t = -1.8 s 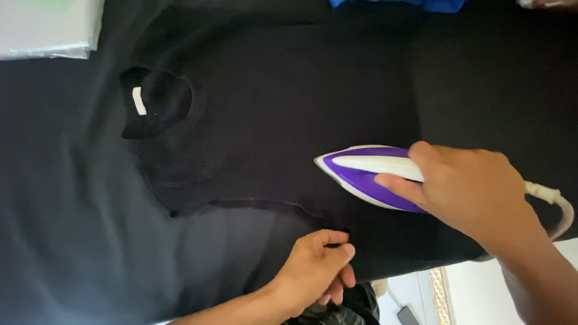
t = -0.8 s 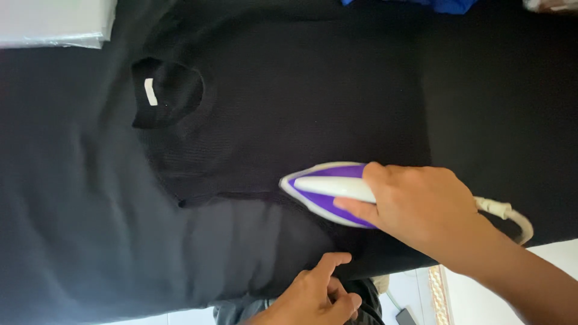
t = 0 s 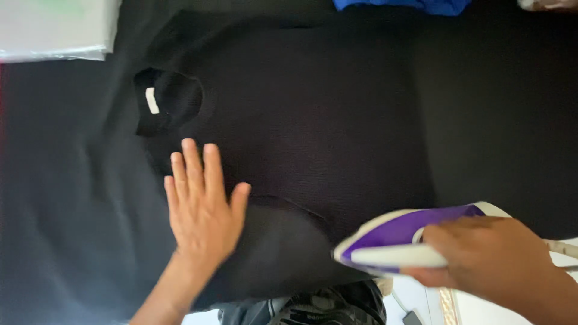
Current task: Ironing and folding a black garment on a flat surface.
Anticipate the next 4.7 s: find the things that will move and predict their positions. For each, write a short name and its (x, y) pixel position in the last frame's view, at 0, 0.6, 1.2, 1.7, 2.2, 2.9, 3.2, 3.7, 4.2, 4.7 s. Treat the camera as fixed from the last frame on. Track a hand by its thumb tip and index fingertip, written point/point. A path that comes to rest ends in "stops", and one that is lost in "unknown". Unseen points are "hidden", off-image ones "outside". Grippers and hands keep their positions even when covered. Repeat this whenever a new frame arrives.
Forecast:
purple and white clothes iron: (424, 240) (355, 145) (280, 104) (243, 92) (201, 91) (190, 76) (181, 77) (190, 123) (185, 121) (216, 136)
left hand: (249, 189)/(211, 149) (224, 188)/(178, 149) (168, 92)/(160, 74) (127, 81)/(121, 74) (128, 133)/(117, 148) (119, 134)/(110, 151) (121, 136)/(110, 150) (130, 154)/(107, 174) (149, 199)/(134, 219) (150, 203)/(118, 223)
right hand: (413, 277)/(439, 252) (338, 144)/(376, 128) (256, 96)/(298, 87) (212, 89)/(256, 78) (170, 85)/(217, 70) (160, 71)/(214, 51) (148, 71)/(200, 52) (158, 120)/(204, 99) (155, 123)/(195, 95) (201, 153)/(237, 125)

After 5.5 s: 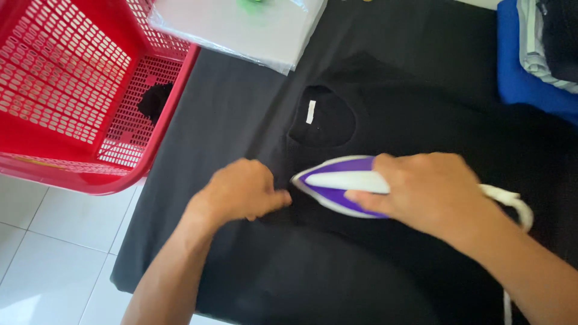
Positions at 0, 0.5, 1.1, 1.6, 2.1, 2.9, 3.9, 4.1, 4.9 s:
purple and white clothes iron: (368, 188) (354, 170) (357, 169) (358, 199) (364, 176) (356, 208) (334, 167) (364, 175) (376, 226)
left hand: (285, 193)/(260, 206) (268, 136)/(257, 153) (263, 131)/(251, 152) (267, 133)/(255, 142) (268, 117)/(264, 127) (262, 113)/(261, 125) (247, 105)/(249, 117) (256, 113)/(253, 105) (293, 152)/(288, 113)
right hand: (352, 196)/(387, 178) (329, 164)/(376, 159) (333, 174)/(373, 159) (335, 208)/(373, 190) (340, 187)/(380, 172) (330, 214)/(368, 196) (313, 158)/(353, 151) (348, 178)/(385, 169) (369, 226)/(397, 205)

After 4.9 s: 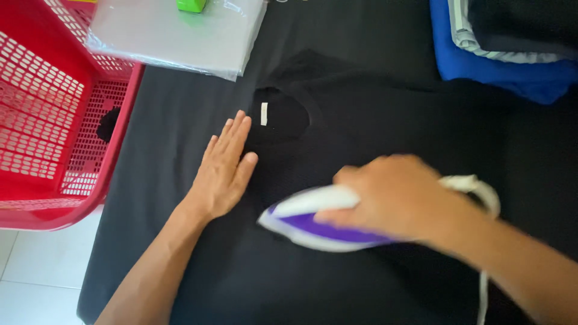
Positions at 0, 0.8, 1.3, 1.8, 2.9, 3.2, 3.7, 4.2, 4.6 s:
purple and white clothes iron: (336, 218) (380, 134) (372, 125) (376, 161) (445, 266) (411, 252) (355, 234) (339, 227) (413, 244)
left hand: (251, 155)/(243, 116) (299, 199)/(284, 148) (298, 200)/(283, 149) (299, 196)/(282, 143) (301, 209)/(282, 148) (292, 198)/(279, 148) (276, 186)/(277, 149) (279, 189)/(275, 149) (284, 197)/(279, 150)
right hand: (327, 219)/(356, 195) (355, 117)/(395, 124) (348, 109)/(388, 111) (360, 156)/(399, 149) (422, 290)/(457, 273) (387, 273)/(422, 251) (333, 255)/(372, 233) (314, 244)/(349, 220) (389, 251)/(420, 232)

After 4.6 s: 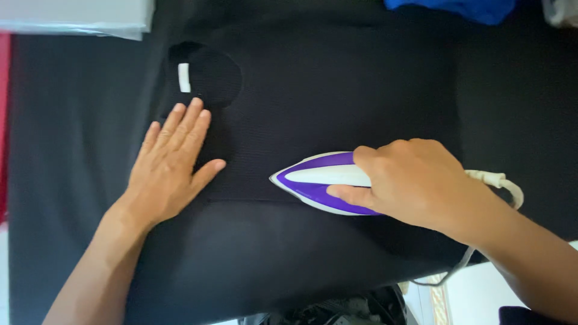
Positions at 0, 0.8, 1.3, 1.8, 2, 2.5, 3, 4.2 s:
purple and white clothes iron: (356, 183) (445, 254) (483, 278) (476, 283) (429, 280) (507, 306) (433, 278) (436, 203)
left hand: (220, 162)/(203, 111) (211, 162)/(194, 114) (200, 163)/(179, 112) (201, 161)/(178, 115) (201, 162)/(177, 116) (203, 164)/(177, 118) (204, 161)/(178, 115) (201, 159)/(177, 113)
right hand: (334, 195)/(362, 170) (424, 294)/(456, 271) outside/(496, 287) outside/(480, 300) outside/(438, 305) outside/(525, 318) outside/(440, 298) (406, 226)/(447, 204)

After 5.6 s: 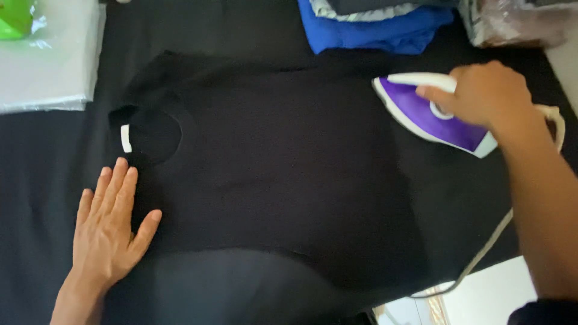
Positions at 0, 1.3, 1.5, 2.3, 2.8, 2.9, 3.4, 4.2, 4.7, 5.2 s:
purple and white clothes iron: (437, 111) (448, 163) (418, 205) (451, 215) (441, 200) (453, 195) (381, 144) (349, 164) (215, 176) (179, 213)
left hand: (157, 213)/(130, 170) (159, 211)/(131, 170) (158, 211)/(130, 170) (158, 212)/(129, 170) (159, 211)/(130, 169) (158, 212)/(130, 169) (154, 208)/(126, 167) (149, 208)/(121, 165) (145, 218)/(114, 174) (135, 227)/(107, 174)
right hand: (420, 97)/(457, 99) (423, 181)/(457, 161) (393, 215)/(421, 195) (426, 231)/(458, 217) (426, 197)/(461, 190) (434, 190)/(466, 181) (359, 153)/(390, 133) (334, 167)/(368, 146) (227, 189)/(263, 159) (213, 224)/(247, 187)

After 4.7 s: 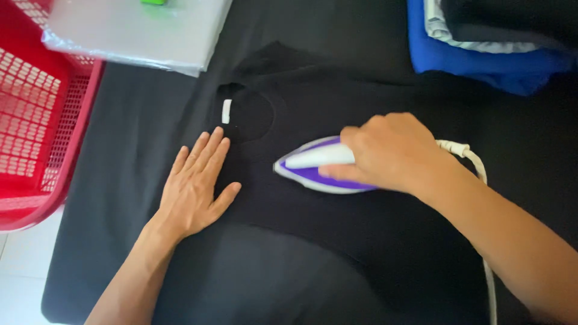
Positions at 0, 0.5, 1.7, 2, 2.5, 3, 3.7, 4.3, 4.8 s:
purple and white clothes iron: (347, 165) (315, 191) outside outside outside outside (570, 184) (554, 128) (532, 107)
black sleeveless top: (343, 167) (343, 167) (343, 167) (343, 167) (362, 171) (477, 246) stops
left hand: (237, 184)/(222, 138) (227, 190)/(218, 137) (222, 180)/(214, 132) (221, 174)/(200, 143) (201, 195)/(186, 199) (210, 233)/(183, 215) (443, 97)/(434, 77) (437, 68)/(434, 56) (302, 140)/(283, 97)
right hand: (323, 179)/(360, 159) (306, 208)/(341, 183) unknown

